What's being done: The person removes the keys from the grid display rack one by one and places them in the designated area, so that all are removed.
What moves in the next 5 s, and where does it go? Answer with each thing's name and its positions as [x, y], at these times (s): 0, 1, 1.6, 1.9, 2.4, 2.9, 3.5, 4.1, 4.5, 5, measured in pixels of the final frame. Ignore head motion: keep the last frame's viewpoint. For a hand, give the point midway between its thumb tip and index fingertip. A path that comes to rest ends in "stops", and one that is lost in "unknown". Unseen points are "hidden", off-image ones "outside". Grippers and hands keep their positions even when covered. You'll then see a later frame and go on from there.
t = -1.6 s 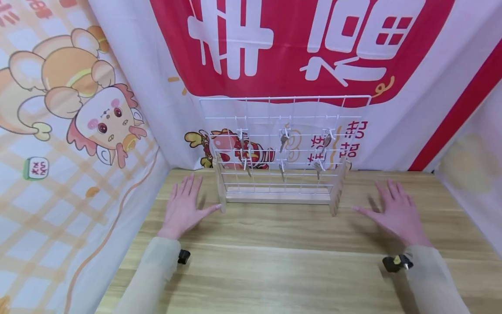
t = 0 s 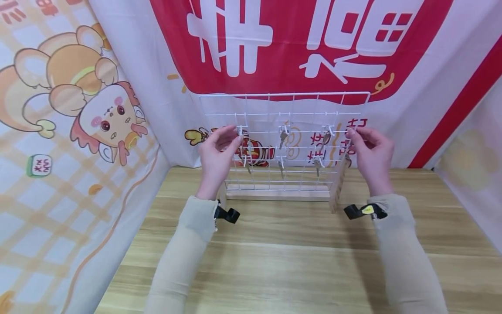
silver key: [245, 142] [246, 142] [245, 145] [241, 145] [239, 155] [241, 194] [233, 226] stops
left hand: [234, 132] [237, 134] [235, 139] [230, 136] [231, 147] [235, 185] [231, 216] stops

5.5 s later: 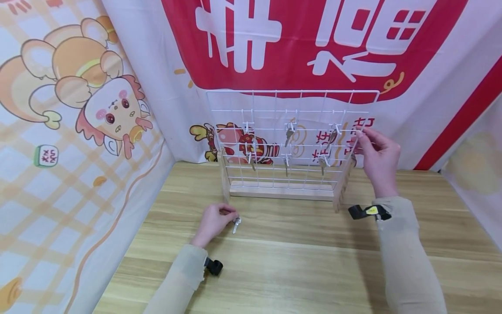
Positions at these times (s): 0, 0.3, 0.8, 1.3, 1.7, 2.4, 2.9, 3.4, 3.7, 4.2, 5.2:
silver key: [289, 135] [289, 135] [289, 135] [289, 135] [289, 135] [290, 135] [291, 135] [291, 137] [290, 142] [283, 152] [262, 215]
left hand: [233, 213] [232, 201] [251, 169] [267, 149] [276, 136] [287, 132] [286, 128] [287, 130] [286, 133] [275, 144] [259, 206]

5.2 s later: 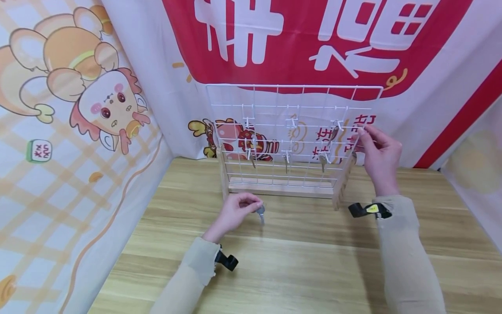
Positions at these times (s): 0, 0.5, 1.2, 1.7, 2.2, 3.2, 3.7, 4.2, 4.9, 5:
silver key: [261, 213] [256, 227] [258, 226] [259, 226] [259, 224] [259, 224] [259, 224] [259, 224] hidden hidden
left hand: [258, 203] [255, 217] [258, 217] [260, 216] [260, 205] [276, 188] [277, 184] [295, 172] [324, 144] [326, 140]

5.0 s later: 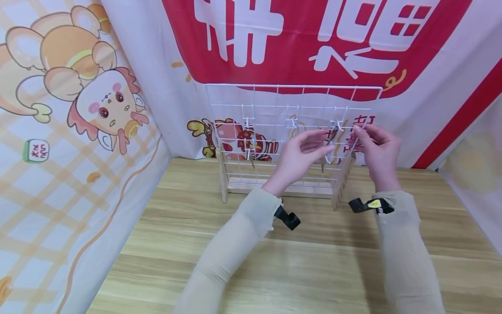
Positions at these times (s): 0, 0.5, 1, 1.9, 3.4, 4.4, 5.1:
silver key: [333, 133] [335, 132] [339, 133] [340, 137] [295, 198] [276, 224] [277, 228]
left hand: [326, 140] [330, 133] [334, 130] [334, 132] [289, 187] [272, 216] [271, 219]

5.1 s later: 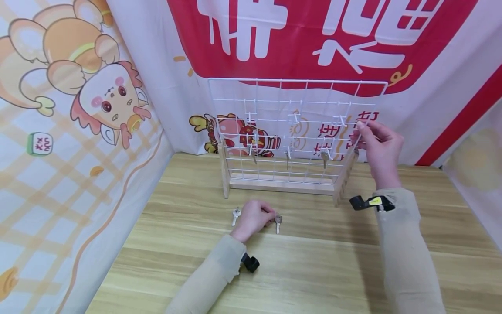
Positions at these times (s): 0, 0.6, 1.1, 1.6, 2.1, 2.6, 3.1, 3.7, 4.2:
silver key: [254, 154] [254, 154] [254, 154] [254, 154] [252, 155] [251, 159] [250, 164] [255, 176] [271, 194]
left hand: [272, 215] [269, 209] [251, 170] [246, 150] [245, 149] [246, 153] [246, 156] [250, 169] [264, 186]

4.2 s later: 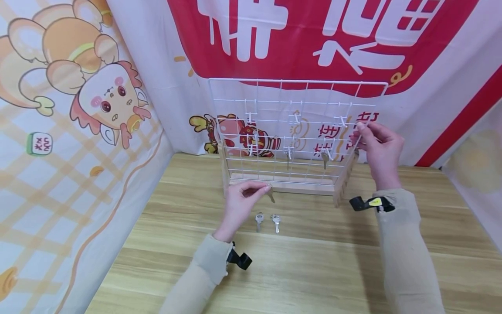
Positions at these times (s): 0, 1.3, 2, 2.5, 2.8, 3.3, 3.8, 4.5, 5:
silver key: [271, 194] [292, 216] [293, 221] stops
left hand: [264, 187] [288, 209] [290, 213] [290, 212] [289, 212] [288, 212] [284, 197] [282, 156] [284, 155]

